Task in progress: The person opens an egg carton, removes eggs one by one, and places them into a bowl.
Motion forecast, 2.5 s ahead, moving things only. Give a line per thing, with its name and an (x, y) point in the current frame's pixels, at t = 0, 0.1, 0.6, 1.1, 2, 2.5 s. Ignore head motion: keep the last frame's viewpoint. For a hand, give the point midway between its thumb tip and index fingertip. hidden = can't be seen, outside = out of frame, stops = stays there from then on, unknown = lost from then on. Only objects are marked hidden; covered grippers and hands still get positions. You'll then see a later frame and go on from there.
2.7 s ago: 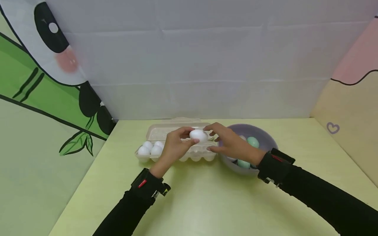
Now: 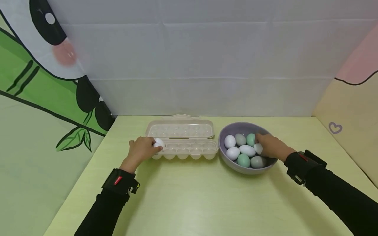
white egg: hidden hidden (161, 138) (193, 127) (222, 121) (236, 129)
left hand: (154, 148) (154, 148) (159, 138) (188, 127) (173, 123) (147, 139)
right hand: (253, 147) (252, 147) (243, 132) (203, 132) (215, 123) (229, 130)

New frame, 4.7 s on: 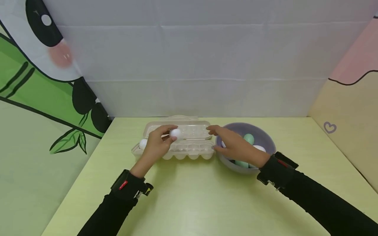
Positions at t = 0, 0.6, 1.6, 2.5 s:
white egg: (175, 134) (204, 134) (244, 129) (254, 134)
left hand: (171, 133) (196, 134) (155, 133) (148, 134)
right hand: (204, 138) (197, 136) (238, 130) (252, 137)

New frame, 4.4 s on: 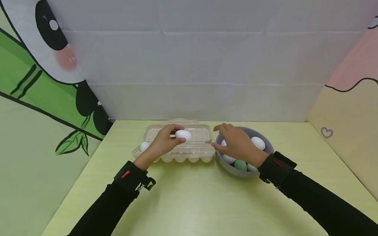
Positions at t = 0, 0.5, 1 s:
white egg: (183, 136) (205, 143) (209, 137)
left hand: (180, 135) (201, 140) (190, 135)
right hand: (208, 137) (198, 143) (202, 138)

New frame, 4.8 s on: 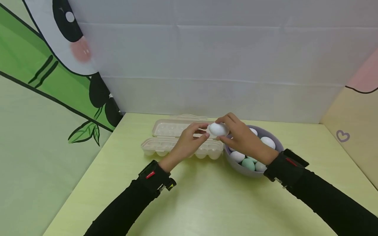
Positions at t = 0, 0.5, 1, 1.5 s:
white egg: (217, 130) (242, 124) (261, 138) (258, 146)
left hand: (203, 130) (182, 133) (167, 136) (167, 145)
right hand: (212, 131) (235, 127) (254, 138) (253, 146)

